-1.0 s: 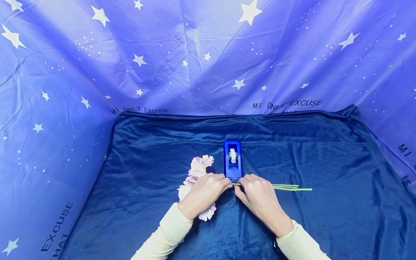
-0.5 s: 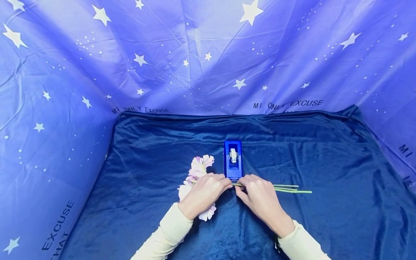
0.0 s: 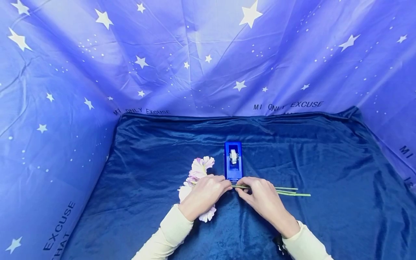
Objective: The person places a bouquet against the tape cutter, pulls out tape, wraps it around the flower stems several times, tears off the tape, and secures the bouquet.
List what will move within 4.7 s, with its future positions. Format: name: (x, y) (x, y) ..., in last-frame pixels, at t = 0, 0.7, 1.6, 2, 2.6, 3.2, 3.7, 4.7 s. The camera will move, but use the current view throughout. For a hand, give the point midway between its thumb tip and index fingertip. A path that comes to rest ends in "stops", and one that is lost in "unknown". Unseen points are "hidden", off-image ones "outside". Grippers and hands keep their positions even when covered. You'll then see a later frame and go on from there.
left hand: (236, 189) (237, 190) (239, 189) (239, 191) (237, 191) (239, 193) (237, 192) (239, 198)

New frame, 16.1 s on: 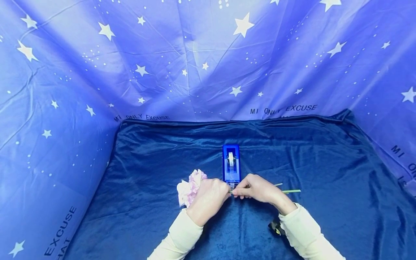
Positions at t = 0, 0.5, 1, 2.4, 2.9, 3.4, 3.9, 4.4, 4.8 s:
right hand: (241, 196) (240, 195) (240, 194) (239, 191) (238, 188) (241, 190) stops

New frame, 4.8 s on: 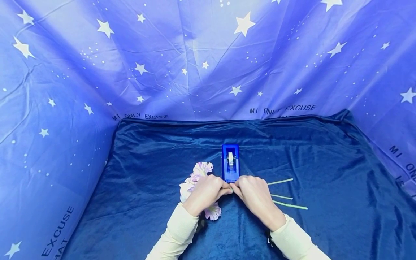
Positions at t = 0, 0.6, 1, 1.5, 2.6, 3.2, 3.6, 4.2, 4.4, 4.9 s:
right hand: (242, 190) (242, 191) (242, 191) (242, 193) (240, 192) (241, 195) (240, 196) (236, 197) (237, 196) (237, 193)

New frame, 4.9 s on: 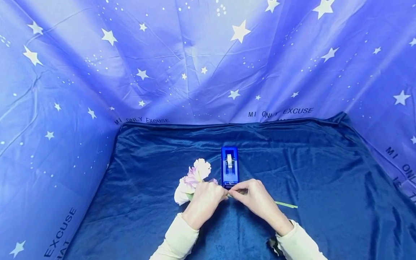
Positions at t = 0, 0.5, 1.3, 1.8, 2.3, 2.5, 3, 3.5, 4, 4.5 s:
pink flower bouquet with green stems: (192, 180) (192, 178) (193, 172) (194, 167) (194, 164) (195, 162) (201, 153) (212, 144) (221, 138) (223, 134)
left hand: (231, 198) (229, 197) (224, 191) (228, 186) (232, 183) (230, 185) (237, 198) (245, 198) (248, 196) (249, 195)
right hand: (235, 194) (236, 195) (234, 199) (233, 197) (232, 192) (232, 191) (231, 185) (233, 182) (237, 178) (238, 173)

